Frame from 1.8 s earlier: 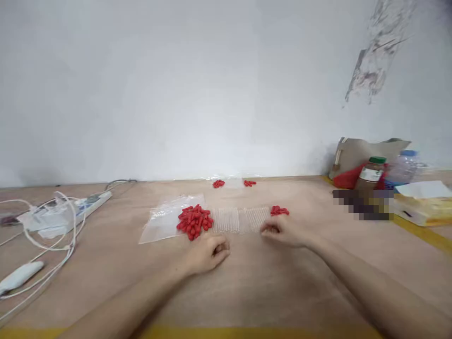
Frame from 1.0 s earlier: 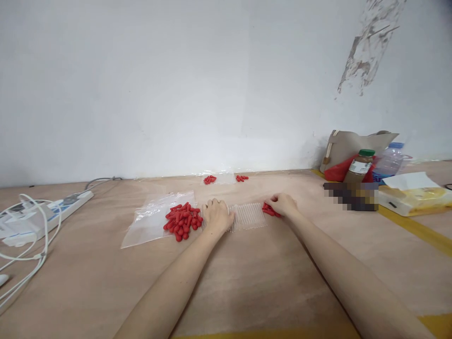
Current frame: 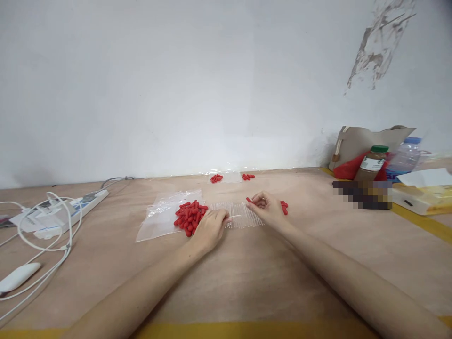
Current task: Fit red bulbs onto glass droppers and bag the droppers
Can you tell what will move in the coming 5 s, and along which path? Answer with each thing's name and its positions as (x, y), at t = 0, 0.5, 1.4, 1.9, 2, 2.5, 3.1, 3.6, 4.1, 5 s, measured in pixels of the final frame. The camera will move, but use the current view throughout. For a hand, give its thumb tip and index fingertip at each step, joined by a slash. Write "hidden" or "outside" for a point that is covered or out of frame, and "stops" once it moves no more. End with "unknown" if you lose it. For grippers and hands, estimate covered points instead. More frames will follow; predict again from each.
red rubber bulb: (250, 201) (245, 221) (246, 224) (245, 226) (245, 227) (249, 219) (273, 188) (268, 200) stops
clear glass dropper tube: (232, 217) (231, 222) (234, 225) (233, 226) (233, 227) (236, 222) (272, 208) (272, 211) stops
left hand: (230, 217)/(230, 218) (228, 224)/(233, 220) (230, 227)/(239, 223) (231, 230)/(239, 225) (232, 229)/(240, 225) (232, 226)/(236, 219) (231, 225)/(232, 221) (230, 226)/(231, 223) (219, 213)/(218, 215) (234, 205)/(229, 209)
right hand: (248, 203)/(252, 202) (245, 222)/(242, 220) (246, 226)/(240, 225) (245, 228)/(239, 227) (244, 229)/(238, 228) (247, 222)/(241, 221) (272, 192)/(272, 186) (268, 195)/(273, 192) (279, 201)/(282, 204) (283, 192)/(284, 195)

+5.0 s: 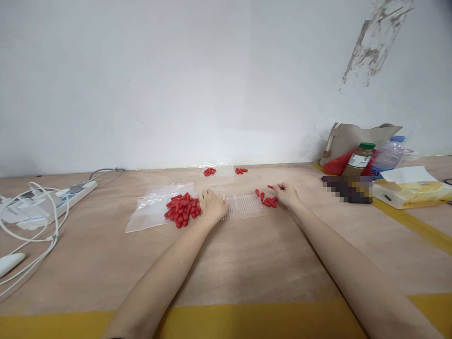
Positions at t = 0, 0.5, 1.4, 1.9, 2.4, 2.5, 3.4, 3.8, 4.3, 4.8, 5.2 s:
red rubber bulb: (271, 187) (233, 209) (233, 217) (234, 221) (235, 223) (235, 223) (236, 219) (235, 220) (236, 216) (266, 179) (256, 188)
clear glass dropper tube: hidden (219, 214) (223, 219) (224, 221) (224, 222) (224, 223) (224, 222) (223, 223) (224, 221) (268, 198) (260, 205)
left hand: (225, 199)/(220, 202) (212, 216)/(213, 216) (217, 221)/(224, 218) (216, 224)/(226, 221) (217, 225)/(226, 222) (217, 226)/(226, 223) (217, 225)/(221, 221) (219, 227)/(223, 225) (220, 226)/(224, 222) (220, 223)/(223, 217) (221, 224)/(224, 221)
right hand: (273, 186)/(274, 189) (235, 213)/(234, 208) (234, 221)/(229, 219) (233, 224)/(232, 223) (231, 226)/(232, 224) (231, 227)/(232, 225) (235, 224)/(233, 222) (234, 224)/(233, 224) (233, 222)/(230, 220) (263, 180)/(264, 178) (255, 191)/(255, 189)

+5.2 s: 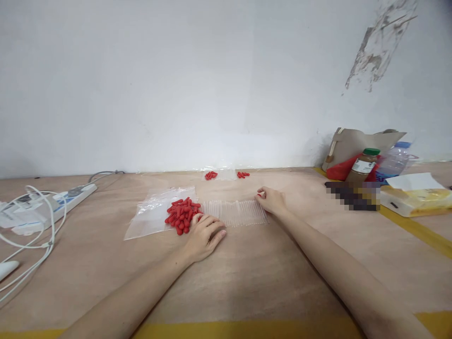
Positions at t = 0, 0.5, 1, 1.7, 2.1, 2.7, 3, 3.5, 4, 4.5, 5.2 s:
red rubber bulb: hidden hidden (273, 196) (276, 180) (248, 212) (243, 223) (244, 227) (243, 230) (243, 230) (264, 192) (260, 192)
clear glass dropper tube: hidden hidden hidden hidden (229, 221) (230, 224) (231, 227) (231, 230) (230, 230) (242, 205) (264, 209)
left hand: (225, 231)/(227, 228) (220, 228)/(219, 224) (222, 207)/(216, 205) (225, 208)/(222, 209) (220, 223)/(225, 223) (221, 226)/(228, 226) (223, 228)/(230, 231) (223, 230)/(228, 233) (226, 232)/(231, 235) (222, 227)/(225, 213) (222, 222)/(224, 228)
right hand: (258, 196)/(258, 194) (275, 200)/(277, 203) (273, 196)/(274, 198) (278, 182)/(277, 181) (250, 213)/(244, 210) (243, 227)/(237, 224) (243, 229)/(238, 230) (242, 233)/(239, 232) (240, 234)/(238, 232) (258, 191)/(258, 192) (257, 193)/(258, 192)

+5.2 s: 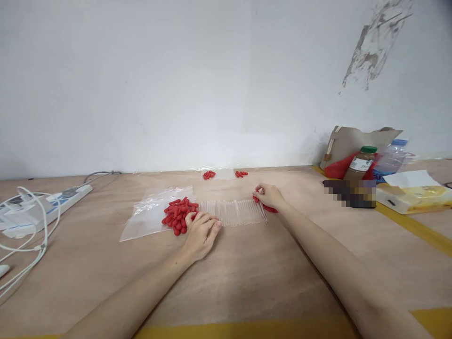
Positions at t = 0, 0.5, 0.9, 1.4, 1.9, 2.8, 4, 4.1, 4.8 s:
red rubber bulb: hidden hidden hidden (276, 196) (242, 212) (237, 221) (237, 227) (237, 227) (249, 198)
clear glass dropper tube: hidden hidden hidden hidden (220, 215) (225, 223) (226, 228) (226, 228) (229, 210)
left hand: (219, 222)/(222, 228) (218, 215)/(213, 213) (229, 203)/(221, 203) (228, 199)/(222, 203) (215, 220)/(221, 218) (215, 227)/(225, 227) (220, 231)/(227, 232) (220, 230)/(227, 231) (221, 229)/(219, 211)
right hand: (255, 192)/(256, 191) (266, 201)/(273, 204) (266, 200)/(271, 204) (275, 184)/(275, 190) (241, 214)/(236, 211) (238, 224)/(231, 222) (236, 232)/(231, 230) (236, 231)/(231, 230) (244, 203)/(246, 197)

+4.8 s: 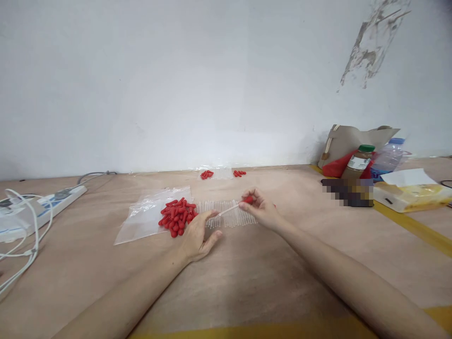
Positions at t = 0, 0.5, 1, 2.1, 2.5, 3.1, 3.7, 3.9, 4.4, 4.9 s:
red rubber bulb: (247, 200) (259, 183) (253, 192) (257, 194) stops
red rubber bulb: hidden hidden hidden hidden (273, 198) (236, 219) (238, 224) (238, 226) (236, 227) (237, 217)
clear glass dropper tube: (227, 211) (262, 205) (259, 208) stops
clear glass dropper tube: hidden hidden hidden hidden (225, 214) (224, 221) (227, 224) (227, 225) (225, 228) (226, 222)
left hand: (219, 231)/(217, 213) (217, 226)/(218, 217) (217, 226)/(218, 219) (235, 203)/(227, 205) (220, 216)/(221, 215) (217, 223)/(222, 219) (217, 228)/(228, 224) (220, 228)/(228, 224) (221, 229)/(229, 226) (223, 228)/(229, 218)
right hand: (241, 204)/(244, 198) (258, 186)/(259, 184) (252, 192)/(253, 189) (268, 204)/(271, 210) (262, 197)/(258, 196) (237, 223)/(229, 221) (236, 227)/(231, 227) (236, 229)/(231, 229) (233, 231)/(228, 231) (231, 222)/(230, 219)

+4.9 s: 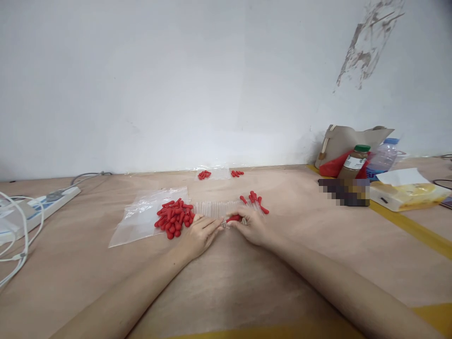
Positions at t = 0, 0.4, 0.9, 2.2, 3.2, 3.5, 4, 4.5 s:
red rubber bulb: (234, 218) (261, 178) (252, 191) stops
red rubber bulb: (265, 210) (265, 210) hidden (268, 204) (232, 223) (231, 224) (231, 231) (229, 232)
clear glass dropper tube: (223, 223) (262, 201) (257, 208) stops
clear glass dropper tube: hidden hidden hidden hidden (220, 223) (220, 225) (222, 231) (220, 232)
left hand: (221, 229)/(227, 219) (220, 230)/(223, 223) (219, 229)/(223, 228) (216, 206)/(210, 207) (211, 226)/(218, 224) (211, 229)/(220, 226) (213, 232)/(223, 233) (216, 233)/(222, 236)
right hand: (229, 223)/(228, 220) (257, 181)/(256, 179) (247, 193)/(247, 189) (268, 203)/(271, 206) (231, 227)/(227, 225) (231, 227)/(226, 225) (230, 234)/(227, 232) (227, 235)/(223, 235)

